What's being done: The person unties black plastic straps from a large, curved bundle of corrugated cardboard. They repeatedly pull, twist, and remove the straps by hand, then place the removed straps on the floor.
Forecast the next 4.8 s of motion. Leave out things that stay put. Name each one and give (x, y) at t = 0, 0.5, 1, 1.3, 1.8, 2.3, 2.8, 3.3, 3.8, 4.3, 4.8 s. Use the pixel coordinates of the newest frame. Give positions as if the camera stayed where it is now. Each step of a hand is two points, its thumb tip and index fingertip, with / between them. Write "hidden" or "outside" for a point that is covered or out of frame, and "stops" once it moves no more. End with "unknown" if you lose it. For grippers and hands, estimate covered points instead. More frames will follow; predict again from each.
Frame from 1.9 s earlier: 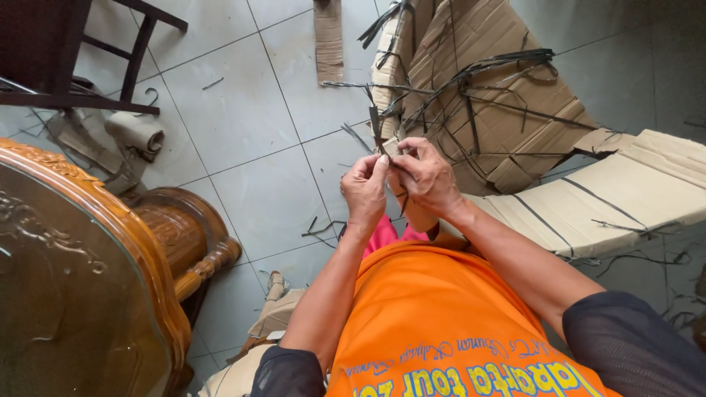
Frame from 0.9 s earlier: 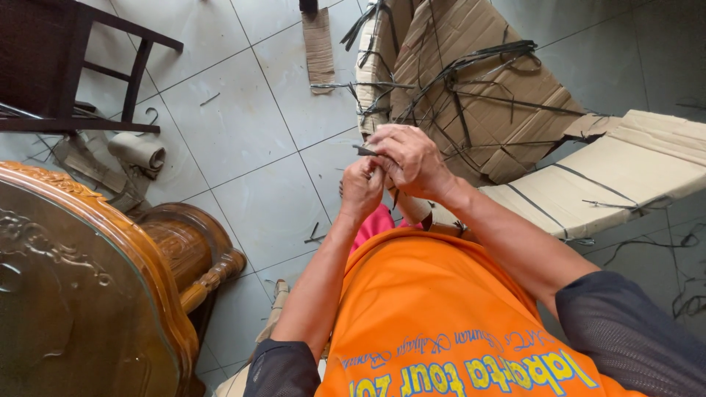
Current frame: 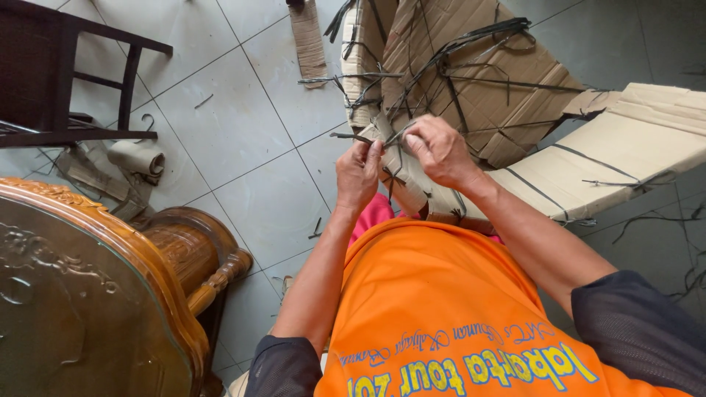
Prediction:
black plastic strap: (386, 143) (377, 144) (383, 142) (389, 142) (395, 142) (412, 140) (429, 135) (439, 128) (443, 122) (446, 127) (431, 128)
left hand: (376, 142)/(381, 148) (380, 144)/(385, 152) (375, 139)/(381, 140) (381, 141)/(380, 155) (388, 137)/(388, 150) (416, 142)/(411, 160) (420, 139)/(416, 134) (429, 136)/(429, 134) (433, 131)/(436, 108) (436, 133)/(437, 128) (437, 136)/(434, 136)
right hand: (406, 137)/(404, 136) (383, 155)/(384, 148) (394, 137)/(396, 155) (406, 126)/(405, 143) (408, 131)/(406, 147) (422, 129)/(408, 107) (445, 122)/(436, 136) (462, 128)/(450, 116) (457, 130)/(443, 122) (471, 129)/(459, 118) (436, 146)/(427, 123)

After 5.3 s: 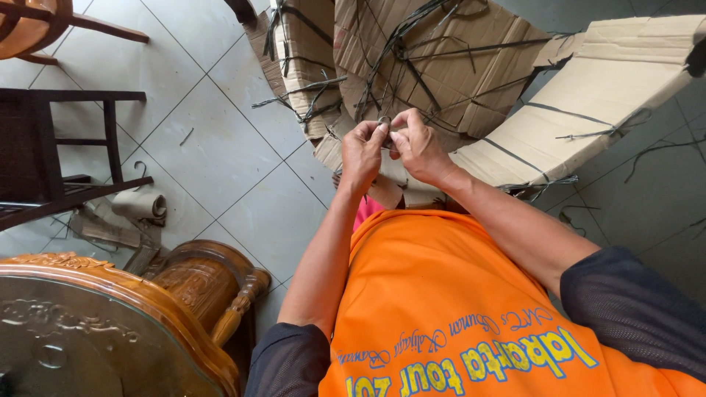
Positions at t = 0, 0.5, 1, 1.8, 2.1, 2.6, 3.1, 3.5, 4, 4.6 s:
left hand: (386, 127)/(392, 128) (396, 131)/(398, 130) (400, 138)/(396, 135) (399, 134)/(395, 130) (395, 130)/(399, 131) (384, 126)/(392, 134) (386, 131)/(393, 132) (390, 137)/(391, 136) (397, 135)/(401, 136) (401, 130)/(405, 131)
right hand: (394, 134)/(393, 127) (396, 125)/(397, 129) (390, 123)/(388, 129) (396, 126)/(391, 117) (398, 129)/(393, 120) (391, 134)/(387, 124) (393, 123)/(389, 123) (395, 120)/(393, 120) stops

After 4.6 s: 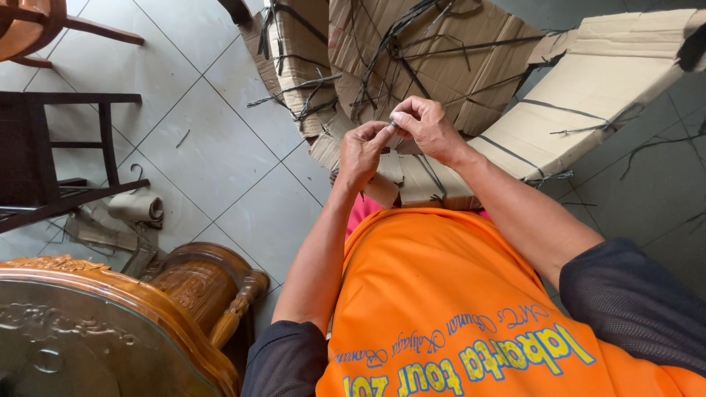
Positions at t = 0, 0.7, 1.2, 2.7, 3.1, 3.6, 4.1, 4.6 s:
black plastic strap: (393, 125) (395, 136) (398, 131) (324, 134) (335, 152) (328, 143) (346, 143) (345, 159)
left hand: (396, 127)/(399, 128) (397, 138)/(401, 139) (398, 137)/(400, 141) (268, 119)/(293, 117) (302, 107)/(326, 111) (311, 151)/(313, 136) (340, 151)/(343, 152) (346, 156)/(354, 150)
right hand: (392, 116)/(390, 116) (387, 128)/(389, 138) (399, 113)/(402, 132) (350, 142)/(358, 150) (339, 170)/(342, 172) (338, 150)/(339, 164) (353, 140)/(360, 151) (340, 160)/(354, 163)

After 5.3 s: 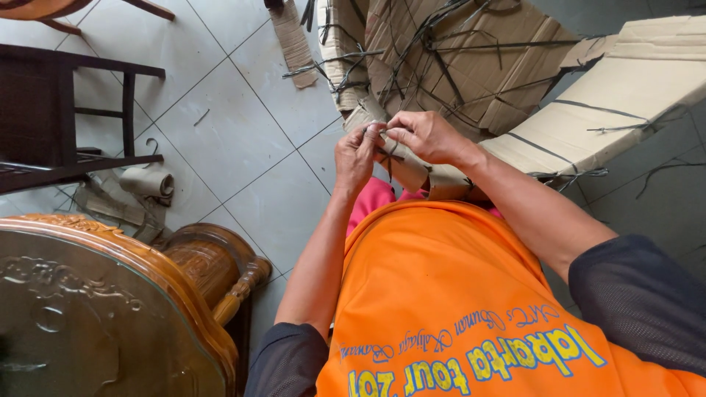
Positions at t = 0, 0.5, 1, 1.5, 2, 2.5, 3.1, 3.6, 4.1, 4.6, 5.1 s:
left hand: (375, 125)/(384, 128) (375, 127)/(382, 133) (377, 129)/(381, 133) (375, 127)/(380, 133) (374, 127)/(381, 134) (364, 123)/(373, 135) (377, 140)/(373, 128) (387, 151)/(371, 146) (381, 145)/(370, 153) (377, 147)/(369, 152) (362, 149)/(360, 151)
right hand: (388, 133)/(387, 133) (412, 103)/(408, 112) (395, 113)/(391, 118) (453, 100)/(456, 91) (378, 142)/(366, 113) (381, 143)/(376, 141) (382, 142)/(376, 147) (382, 143)/(376, 151) (376, 139)/(373, 148) (375, 136)/(370, 142) (380, 128)/(385, 129)

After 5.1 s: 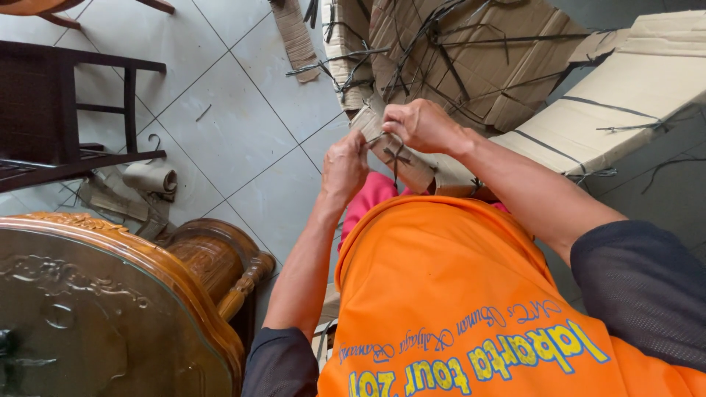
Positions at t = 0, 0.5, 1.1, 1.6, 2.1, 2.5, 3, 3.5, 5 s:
black plastic strap: (376, 139) (373, 144) (386, 133) (382, 130) (365, 125) (362, 120) (368, 121) (366, 123) (369, 130)
left hand: (365, 148)/(363, 150) (361, 153)/(361, 154) (377, 131)/(379, 134) (384, 137)/(382, 130) (372, 126)/(376, 132) (370, 125)/(373, 128) (376, 139)/(358, 116) (377, 141)/(361, 111) (370, 140)/(365, 115)
right hand: (384, 126)/(388, 128) (382, 134)/(387, 141) (393, 123)/(394, 136) (378, 118)/(381, 124) (379, 126)/(371, 122) (380, 129)/(377, 128) (379, 127)/(375, 121) (379, 127)/(372, 124) (381, 135)/(373, 134)

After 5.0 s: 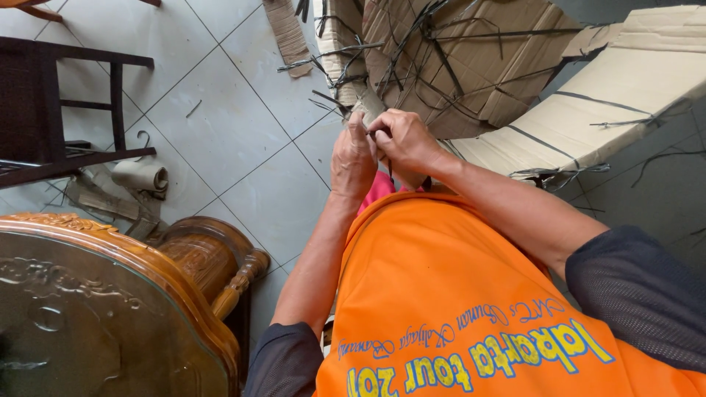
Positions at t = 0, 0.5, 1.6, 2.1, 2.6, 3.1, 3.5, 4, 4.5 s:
cardboard-wrapped curved chair: (471, 79) (471, 79) (471, 79) (471, 79) (471, 79) (471, 79) (487, 71) (490, 71) (489, 87)
left hand: (366, 138)/(362, 113) (368, 134)/(370, 135) (377, 137)/(371, 138) (371, 139)/(368, 141) (363, 151)/(363, 154) (355, 167)/(347, 160) (366, 207)/(363, 208) (382, 161)/(384, 157) (411, 158)/(376, 156)
right hand: (379, 134)/(370, 132) (379, 136)/(375, 140) (380, 134)/(373, 133) (380, 131)/(373, 125) (389, 124)/(387, 110) (429, 129)/(424, 116) (472, 154)/(470, 139) (545, 128)/(546, 109) (577, 126)/(575, 124)

